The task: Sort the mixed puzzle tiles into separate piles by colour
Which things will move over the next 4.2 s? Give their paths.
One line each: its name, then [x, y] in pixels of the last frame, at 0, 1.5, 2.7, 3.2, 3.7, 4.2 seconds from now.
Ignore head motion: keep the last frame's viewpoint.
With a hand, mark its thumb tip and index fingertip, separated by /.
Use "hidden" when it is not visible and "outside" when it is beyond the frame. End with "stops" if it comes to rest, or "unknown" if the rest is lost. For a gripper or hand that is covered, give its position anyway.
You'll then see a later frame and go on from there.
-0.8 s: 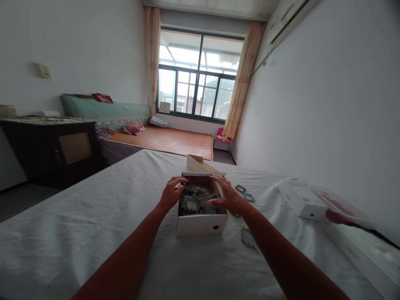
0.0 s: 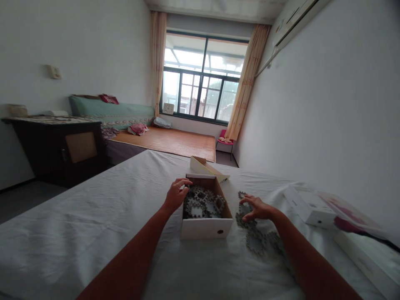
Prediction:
grey puzzle tile: [242, 196] [242, 196] [242, 196] [237, 195] [239, 187] hidden
right hand: [245, 221]/[241, 205] [246, 203]/[237, 194] [232, 189]/[230, 181] [235, 199]/[234, 190] [233, 190]/[233, 184] [240, 220]/[234, 203]

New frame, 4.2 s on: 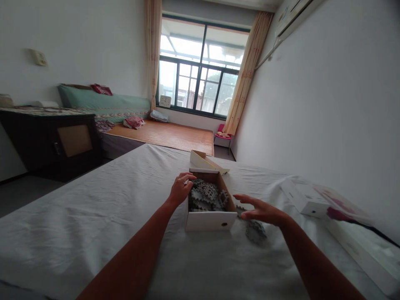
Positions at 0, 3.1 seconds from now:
right hand: [242, 211]/[235, 195] [241, 218]/[235, 212]

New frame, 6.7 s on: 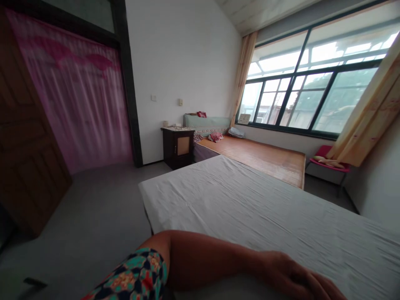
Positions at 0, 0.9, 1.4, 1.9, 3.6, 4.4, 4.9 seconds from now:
yellow and white cartoon shoebox: hidden hidden hidden hidden hidden [217, 204] [179, 179]
white box of green tiles: hidden hidden hidden hidden hidden [265, 236] [205, 204]
white moulded insert tray: hidden hidden hidden hidden hidden [268, 220] [207, 196]
left hand: outside outside [309, 291]/outside [310, 290]/outside unknown

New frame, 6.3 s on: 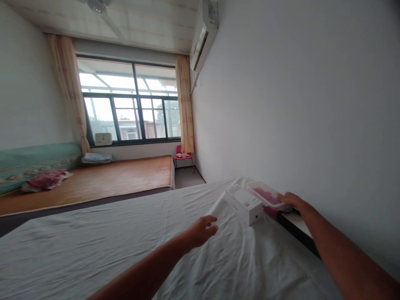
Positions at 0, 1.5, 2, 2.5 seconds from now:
small white box: [244, 205] [92, 237] outside outside
clear tub of pink tiles: [267, 198] [147, 217] [30, 258] [2, 274]
left hand: [218, 228]/[216, 221] [102, 229]/[104, 235] outside outside
right hand: [276, 195]/[281, 199] [152, 213]/[160, 219] [46, 245]/[61, 251] [27, 259]/[48, 261]

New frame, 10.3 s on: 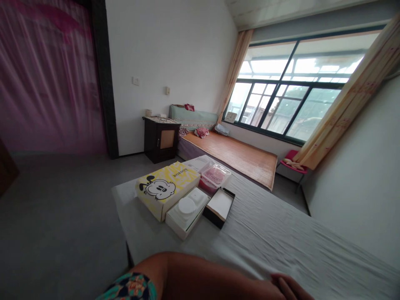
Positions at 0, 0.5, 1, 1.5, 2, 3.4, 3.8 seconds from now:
white box of green tiles: [188, 213] [188, 213] [188, 213] [188, 213] [188, 213] [197, 204] [201, 204]
white moulded insert tray: [189, 206] [189, 206] [189, 206] [189, 206] [189, 206] [247, 228] [244, 238]
long black box with white insert: [220, 206] [220, 206] [220, 206] [220, 206] [220, 205] [246, 209] [246, 209]

